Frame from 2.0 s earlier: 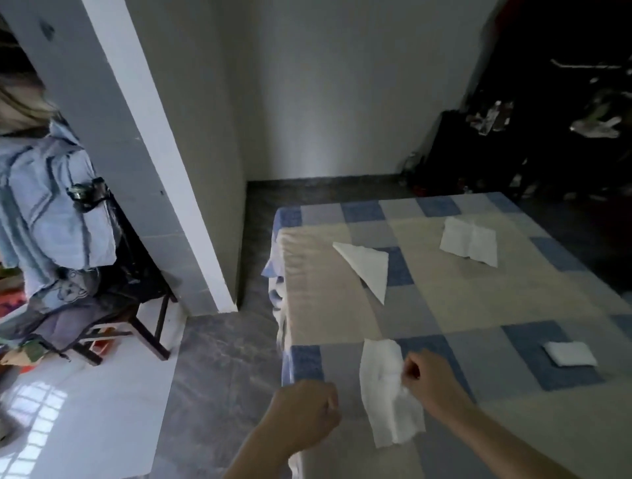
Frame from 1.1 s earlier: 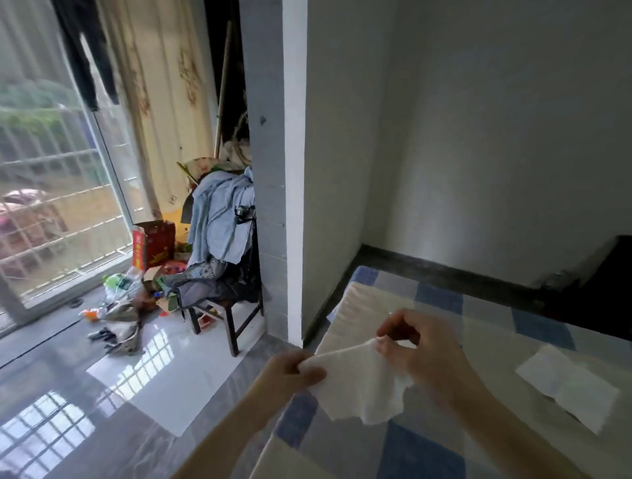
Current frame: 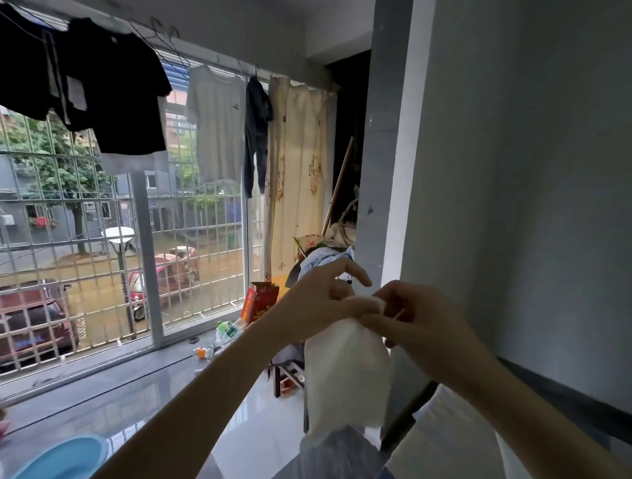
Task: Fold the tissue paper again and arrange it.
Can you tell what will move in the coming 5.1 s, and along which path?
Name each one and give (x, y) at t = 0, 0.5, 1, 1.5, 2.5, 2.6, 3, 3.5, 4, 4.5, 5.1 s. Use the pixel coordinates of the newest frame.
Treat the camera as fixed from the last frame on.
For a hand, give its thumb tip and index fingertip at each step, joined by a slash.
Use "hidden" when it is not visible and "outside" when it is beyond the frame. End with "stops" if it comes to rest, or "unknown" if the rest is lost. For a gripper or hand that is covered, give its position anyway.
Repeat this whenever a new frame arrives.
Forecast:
white tissue paper: (347, 377) (372, 341) (416, 386) (431, 389) (474, 367) (475, 367) (474, 399) (477, 382) (481, 397) (467, 378) (427, 318)
left hand: (379, 301)/(371, 284) (376, 299)/(377, 297) (419, 320)/(437, 316) (420, 312)/(449, 327) (416, 292)/(430, 301) (418, 299)/(430, 310) (487, 328)/(491, 316) (483, 308)/(470, 313) (495, 297)/(504, 301) (490, 285)/(488, 290) (420, 227)/(419, 229)
right hand: (359, 313)/(366, 312) (426, 325)/(432, 331) (420, 312)/(437, 319) (426, 305)/(446, 314) (504, 283)/(516, 337) (504, 285)/(519, 341) (471, 304)/(469, 347) (481, 291)/(458, 329) (479, 303)/(502, 356) (474, 310)/(500, 365) (501, 350)/(495, 371)

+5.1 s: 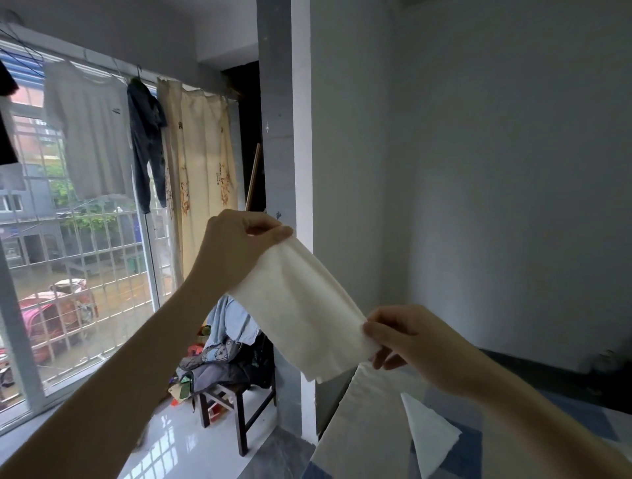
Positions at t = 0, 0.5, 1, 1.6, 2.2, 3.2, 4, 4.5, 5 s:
white tissue paper: (302, 310) (302, 296) (280, 287) (278, 295) (360, 386) (366, 416) (381, 377) (396, 372) (385, 382)
left hand: (289, 226)/(289, 228) (278, 218)/(279, 222) (285, 215)/(287, 225) (275, 223)/(292, 220) (326, 353)/(335, 355) (369, 361)/(373, 366) (309, 372)/(348, 383) (347, 365)/(369, 376) (383, 329)/(380, 326)
right hand: (362, 325)/(360, 345) (374, 302)/(372, 323) (292, 355)/(315, 331) (296, 338)/(302, 337) (335, 329)/(343, 348) (367, 339)/(377, 352) (427, 309)/(428, 322) (426, 300)/(427, 312) (381, 318)/(384, 322)

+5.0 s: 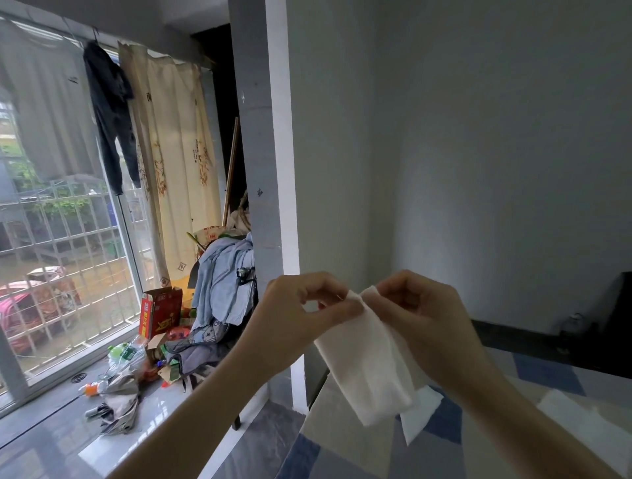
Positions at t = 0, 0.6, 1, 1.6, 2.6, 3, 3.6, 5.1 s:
white tissue paper: (366, 361) (363, 352) (353, 362) (363, 337) (367, 324) (371, 353) (351, 368) (180, 279)
left hand: (364, 306)/(361, 303) (360, 295)/(362, 290) (363, 298)/(364, 294) (331, 294)/(330, 294) (337, 275)/(347, 288) (381, 301)/(383, 307) (359, 308)/(356, 309) (110, 260)/(129, 259)
right hand: (362, 295)/(366, 299) (373, 294)/(365, 302) (363, 295)/(353, 306) (378, 304)/(375, 303) (402, 289)/(402, 287) (373, 333)/(379, 303) (342, 317)/(351, 319) (189, 249)/(196, 261)

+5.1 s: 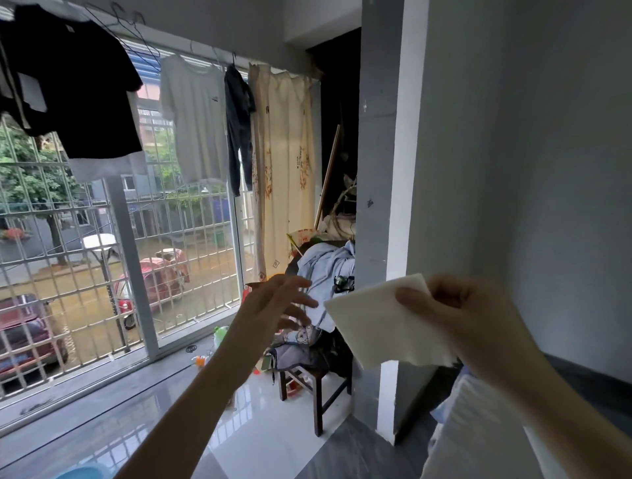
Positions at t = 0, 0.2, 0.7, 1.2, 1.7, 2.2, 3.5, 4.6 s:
white tissue paper: (387, 324) (371, 317) (380, 294) (399, 287) (399, 330) (404, 309) (420, 313) (412, 362)
left hand: (299, 284)/(313, 285) (346, 310)/(350, 304) (340, 286)/(349, 290) (359, 277)/(366, 285) (383, 277)/(382, 290) (380, 289)/(389, 281) (371, 287)/(399, 303) (414, 343)/(415, 345)
right hand: (399, 291)/(402, 305) (384, 282)/(384, 294) (395, 261)/(395, 273) (427, 299)/(425, 299) (419, 326)/(410, 320) (430, 306)/(425, 299) (445, 315)/(466, 315) (416, 340)/(415, 348)

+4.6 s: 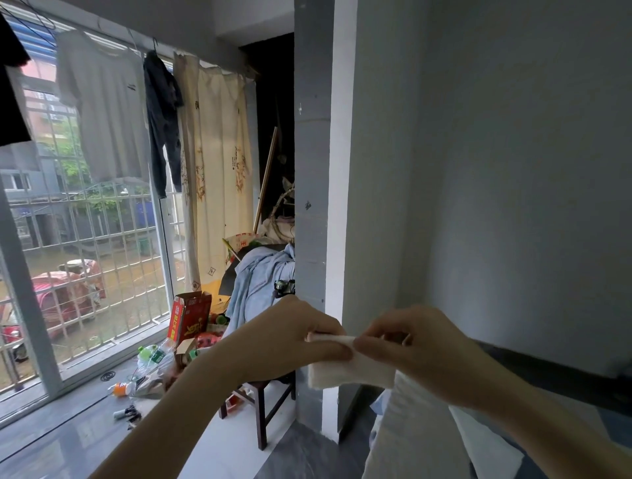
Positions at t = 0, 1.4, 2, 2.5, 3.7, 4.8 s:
white tissue paper: (350, 366) (359, 364) (394, 411) (415, 455) outside outside
left hand: (351, 346)/(352, 347) (324, 378)/(328, 340) (373, 404)/(376, 407) (391, 446)/(383, 455) outside outside
right hand: (352, 343)/(352, 351) (376, 352)/(384, 356) (427, 399)/(426, 399) outside/(448, 474) outside outside

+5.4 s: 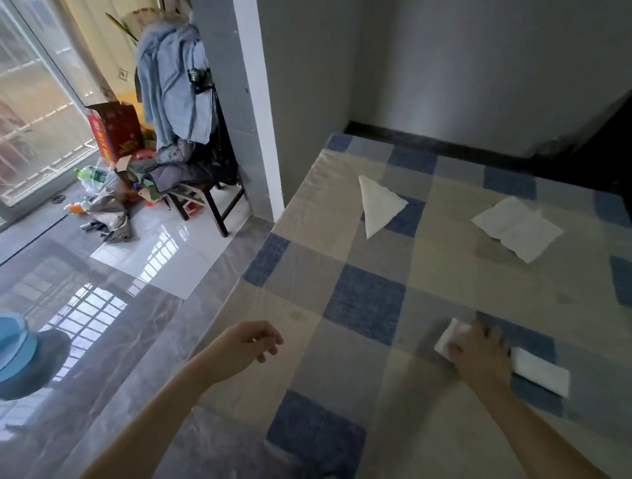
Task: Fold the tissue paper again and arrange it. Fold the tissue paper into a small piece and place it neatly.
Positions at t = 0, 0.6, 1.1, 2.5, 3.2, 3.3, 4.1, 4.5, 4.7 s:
left hand: (271, 337)/(279, 345) (301, 321)/(309, 326) (281, 297)/(286, 293) outside outside outside (213, 28)/(220, 29) (311, 157)/(317, 161) (323, 187)/(327, 191)
right hand: (456, 355)/(477, 333) (465, 338)/(473, 319) (404, 316)/(406, 313) outside outside outside (221, 34)/(232, 24) (332, 192)/(344, 193) (338, 216)/(356, 215)

